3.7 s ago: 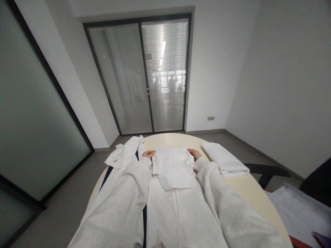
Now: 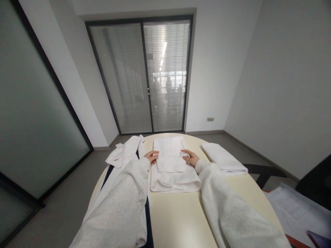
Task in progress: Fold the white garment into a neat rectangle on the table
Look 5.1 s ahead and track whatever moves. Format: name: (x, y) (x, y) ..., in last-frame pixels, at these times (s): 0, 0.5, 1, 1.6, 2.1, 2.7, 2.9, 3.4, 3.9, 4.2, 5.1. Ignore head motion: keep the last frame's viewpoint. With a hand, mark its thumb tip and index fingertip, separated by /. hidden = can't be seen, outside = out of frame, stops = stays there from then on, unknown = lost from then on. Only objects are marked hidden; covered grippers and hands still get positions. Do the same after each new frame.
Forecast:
white garment: (173, 164) (175, 168) (177, 174) (178, 173) (173, 159) (172, 158) (173, 158) (173, 158) (173, 161) stops
left hand: (160, 156)/(159, 153) (159, 157)/(161, 156) (162, 171)/(165, 178) (167, 183)/(167, 176) (161, 165)/(163, 159) (162, 163)/(162, 156) (159, 161)/(162, 157) (160, 170)/(168, 165) (163, 176)/(166, 172) (166, 178)/(166, 173) (167, 183)/(164, 178)
right hand: (182, 157)/(182, 152) (186, 159)/(182, 153) (187, 167)/(188, 172) (193, 175)/(188, 159) (186, 169)/(184, 156) (187, 165)/(185, 156) (189, 162)/(188, 158) (187, 169)/(183, 163) (186, 176)/(181, 172) (185, 175)/(182, 173) (177, 186)/(179, 179)

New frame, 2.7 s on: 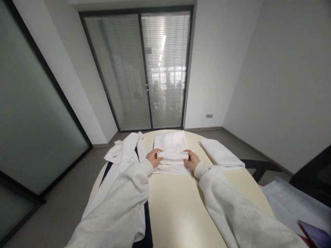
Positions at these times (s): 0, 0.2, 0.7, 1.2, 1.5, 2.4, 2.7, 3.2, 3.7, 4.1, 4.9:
white garment: (171, 154) (172, 154) (172, 154) (172, 157) (172, 158) (173, 158) (177, 166) (176, 166) (177, 167) (177, 167) (174, 179)
left hand: (161, 159)/(161, 152) (159, 157)/(161, 153) (160, 165)/(167, 161) (163, 171)/(165, 167) (165, 174)/(165, 169) (166, 178)/(163, 174) (171, 175)/(162, 177) (172, 171)/(169, 171) (171, 171)/(175, 164) (170, 168)/(173, 161) (162, 159)/(161, 152)
right hand: (186, 160)/(184, 152) (188, 157)/(187, 154) (186, 164)/(182, 159) (185, 171)/(180, 168) (184, 171)/(181, 168) (176, 180)/(178, 174) (180, 164)/(178, 163) (179, 157)/(177, 150) (183, 152)/(184, 146) (183, 151)/(189, 145) (181, 151)/(184, 151)

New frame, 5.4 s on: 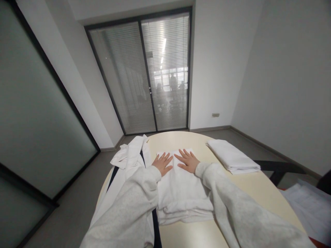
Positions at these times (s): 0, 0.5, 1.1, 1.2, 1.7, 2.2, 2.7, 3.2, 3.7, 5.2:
white garment: (181, 186) (181, 186) (181, 186) (181, 186) (181, 186) (181, 182) (181, 174) (175, 167) (178, 160) (180, 171)
left hand: (172, 167)/(173, 157) (172, 166)/(169, 156) (169, 161)/(163, 153) (169, 161)/(163, 153) (165, 159)/(156, 153) unknown
right hand: (179, 165)/(176, 155) (179, 161)/(181, 152) (181, 157)/(183, 149) (181, 157)/(184, 149) (186, 154)/(195, 149) (191, 153)/(193, 145) (195, 147)/(197, 143) (184, 163)/(182, 152) (186, 161)/(187, 152) (190, 153)/(189, 153)

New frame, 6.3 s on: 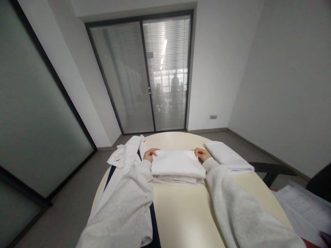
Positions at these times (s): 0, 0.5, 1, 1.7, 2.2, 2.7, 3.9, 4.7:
left hand: (159, 155)/(156, 156) (158, 153)/(156, 151) (159, 157)/(156, 156) (156, 152)/(156, 152) (159, 157)/(158, 154) (156, 157)/(158, 153) (153, 156)/(156, 153) (168, 164)/(168, 155)
right hand: (194, 155)/(197, 155) (197, 154)/(199, 154) (197, 155)/(196, 156) (167, 176)/(170, 157) (169, 172)/(173, 158) (173, 169)/(175, 155) unknown

